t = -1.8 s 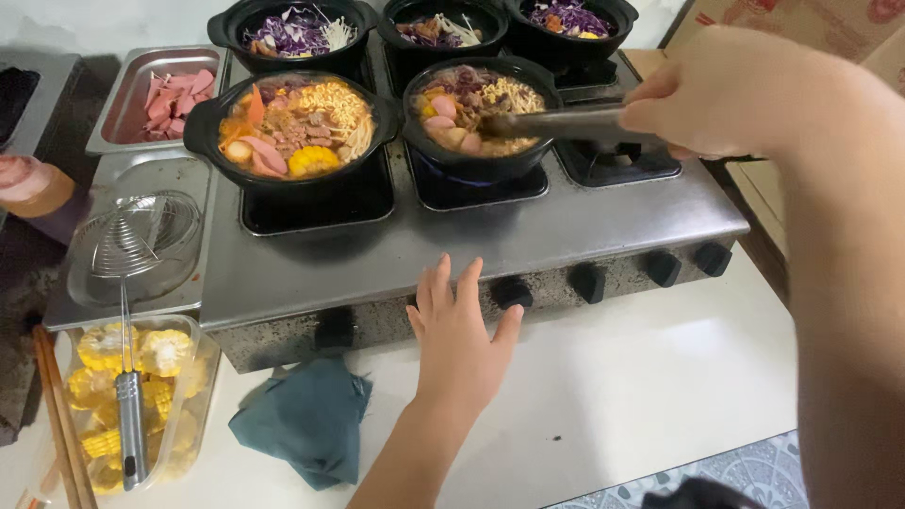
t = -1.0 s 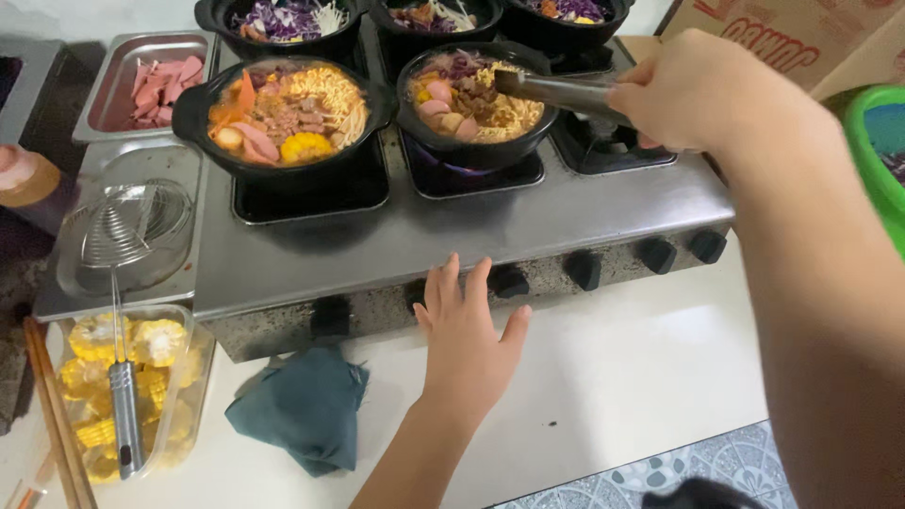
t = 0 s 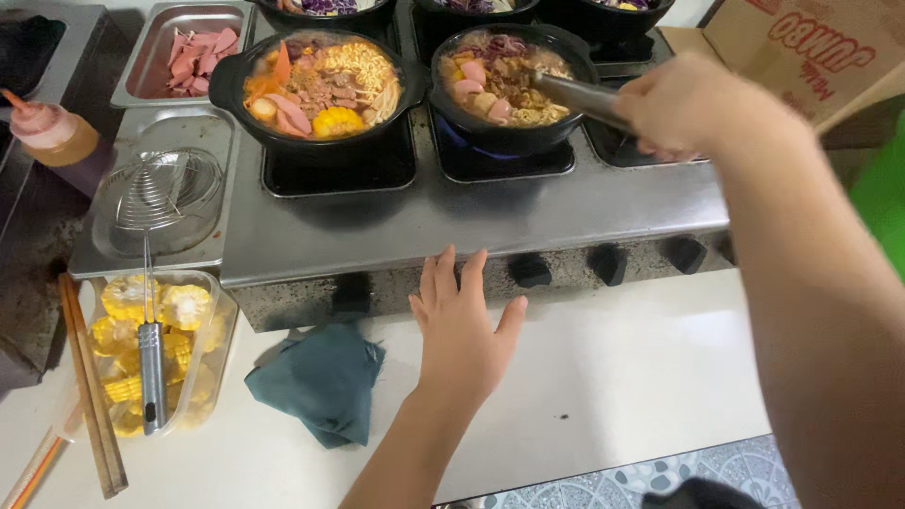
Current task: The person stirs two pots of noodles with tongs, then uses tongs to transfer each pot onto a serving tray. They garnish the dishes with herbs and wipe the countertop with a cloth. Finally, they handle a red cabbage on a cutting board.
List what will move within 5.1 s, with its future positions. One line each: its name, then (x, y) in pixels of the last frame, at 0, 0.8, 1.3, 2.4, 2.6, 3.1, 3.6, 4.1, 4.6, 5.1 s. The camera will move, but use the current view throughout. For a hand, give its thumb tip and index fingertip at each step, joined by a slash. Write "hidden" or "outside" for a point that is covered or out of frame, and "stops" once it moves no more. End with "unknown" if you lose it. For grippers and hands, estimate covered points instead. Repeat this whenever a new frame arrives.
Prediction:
long metal tongs: (591, 99) (581, 73) (605, 82) (598, 102) (602, 94) (629, 91) (581, 128) (515, 109) (501, 90) (507, 110)
black stove knob: (529, 270) (529, 270) (529, 270) (529, 270) (529, 270) (529, 270) (529, 270) (482, 270) (467, 269) (482, 267)
left hand: (519, 305)/(478, 253) (515, 303)/(473, 253) (517, 305)/(474, 255) (516, 308)/(475, 258) (516, 306)/(474, 256) (521, 309)/(485, 263) (521, 311)/(494, 297) (467, 273)/(456, 295) (452, 273)/(436, 292) (474, 277)/(455, 283)
right hand: (621, 107)/(619, 124) (639, 79)/(625, 80) (653, 77)/(656, 101) (664, 83)/(675, 86) (678, 78)/(682, 70) (681, 84)/(705, 98) (620, 173)/(634, 149) (559, 127)/(547, 103) (550, 124)/(546, 98) (554, 164)/(541, 142)

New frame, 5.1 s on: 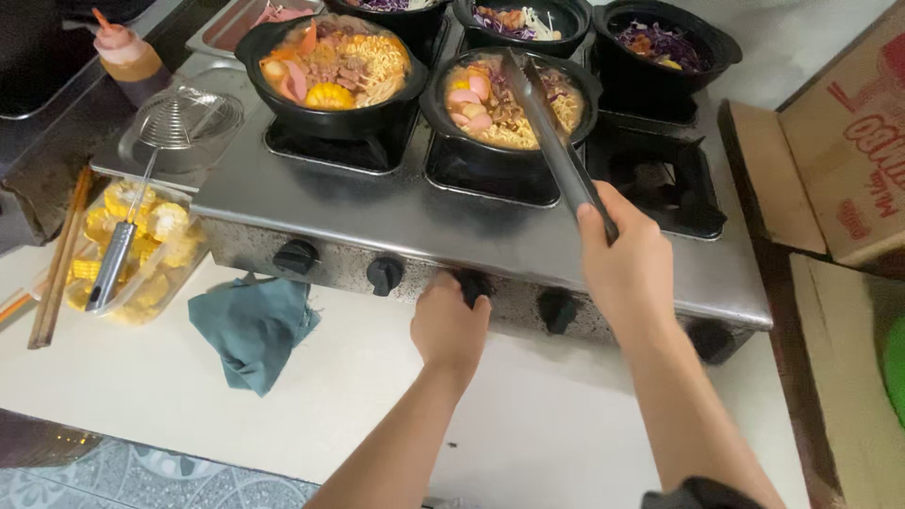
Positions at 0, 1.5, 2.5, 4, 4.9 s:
long metal tongs: (557, 148) (465, 296) (484, 312) (517, 279) (525, 113)
black stove knob: (294, 257) (294, 257) (294, 257) (294, 257) (373, 282)
left hand: (482, 302)/(463, 302) (333, 388)/(320, 382) (354, 409)/(314, 381) (351, 311)/(350, 312) (434, 299)/(416, 316)
right hand: (584, 212)/(580, 188) (511, 349)/(514, 328) (413, 411)/(412, 372) (533, 372)/(564, 352) (597, 137)/(605, 140)

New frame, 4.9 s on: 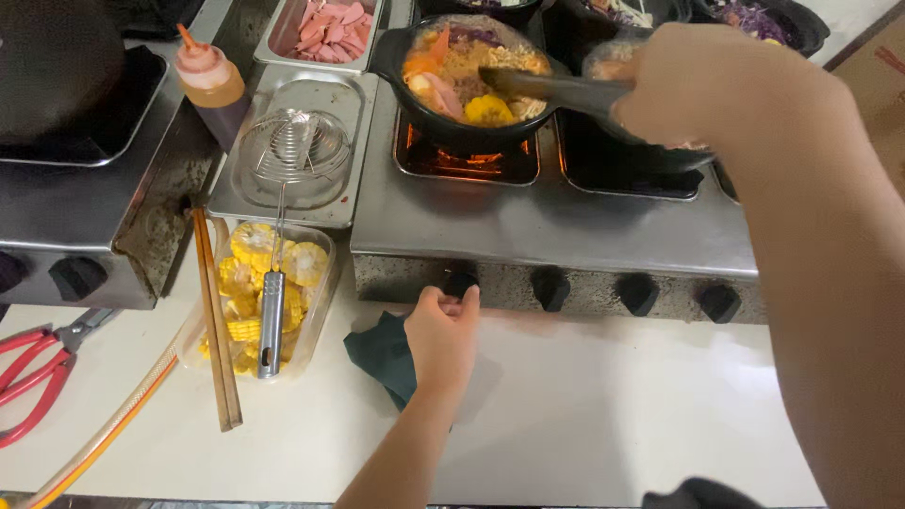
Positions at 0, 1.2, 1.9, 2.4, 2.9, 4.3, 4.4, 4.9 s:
long metal tongs: (573, 93) (548, 74) (558, 73) (555, 80) (537, 134) (384, 322) hidden hidden
left hand: (475, 288)/(458, 308) (474, 288)/(455, 299) (471, 297)/(459, 273) (476, 308)/(461, 300) (476, 322)/(461, 317) outside outside outside
right hand: (646, 112)/(647, 113) (625, 92)/(607, 87) (627, 98)/(616, 89) (629, 98)/(618, 82) (571, 193)/(581, 154) outside outside outside

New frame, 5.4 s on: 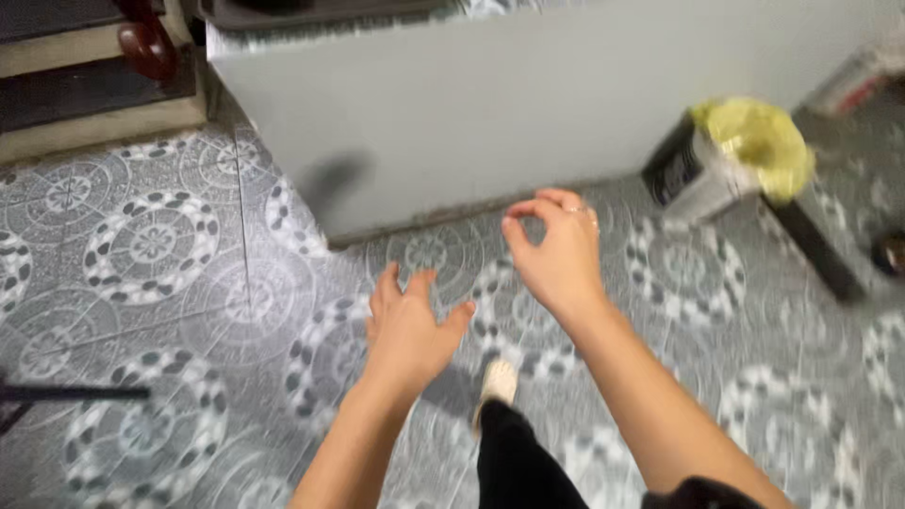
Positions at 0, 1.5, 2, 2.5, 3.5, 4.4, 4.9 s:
metal pot gripper: hidden (279, 137) (142, 450) outside hidden hidden hidden
left hand: (468, 313)/(427, 278) (335, 201)/(351, 201) (238, 419)/(259, 405) outside outside unknown
right hand: (508, 225)/(514, 217) (339, 144)/(340, 162) (201, 407)/(234, 418) outside unknown

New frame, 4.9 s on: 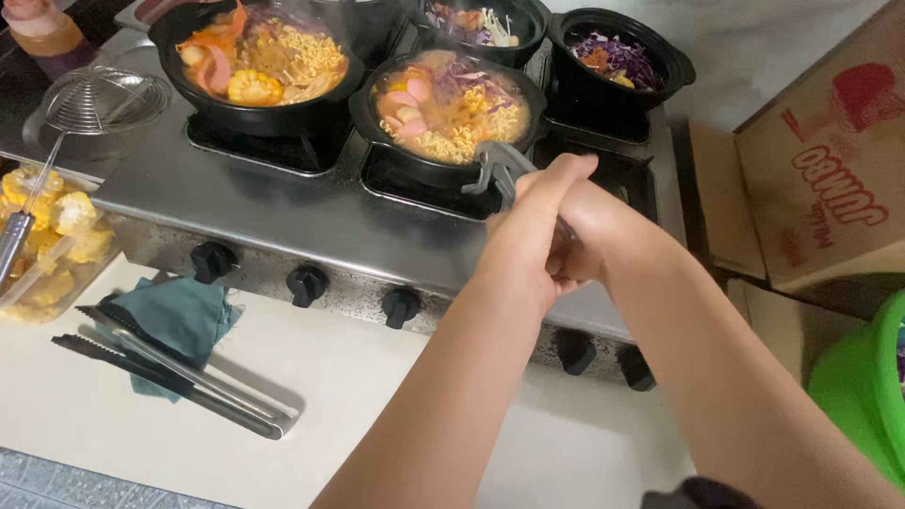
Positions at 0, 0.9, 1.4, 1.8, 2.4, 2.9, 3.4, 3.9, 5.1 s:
metal pot gripper: (509, 173) (515, 184) (586, 261) (682, 405) outside outside outside outside outside
black pot of noodles with sausage and red cabbage: (448, 113) (466, 120) (572, 193) (718, 373) outside outside hidden hidden outside
left hand: (588, 156)/(556, 205) (591, 197)/(563, 226) (668, 320)/(654, 331) outside/(712, 491) outside outside unknown
right hand: (524, 191)/(521, 220) (516, 224)/(533, 235) (590, 293)/(584, 317) (664, 440)/(657, 473) outside outside outside outside outside

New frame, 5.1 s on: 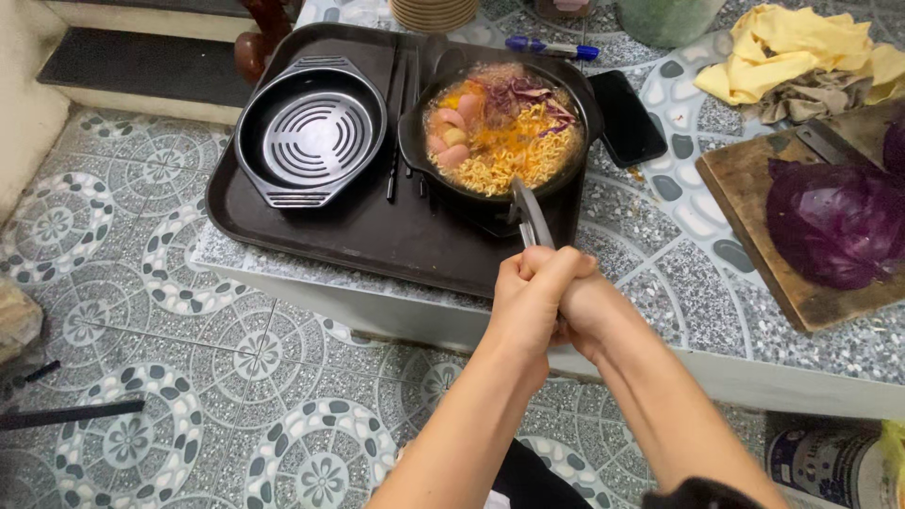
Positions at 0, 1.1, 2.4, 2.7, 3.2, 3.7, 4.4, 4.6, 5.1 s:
metal pot gripper: (529, 219) (542, 206) (115, 455) outside outside hidden outside outside outside
left hand: (585, 258)/(552, 257) (574, 233)/(520, 243) outside/(192, 412) outside outside unknown
right hand: (524, 262)/(529, 286) (535, 247)/(538, 269) (177, 485)/(196, 500) outside outside outside outside outside outside

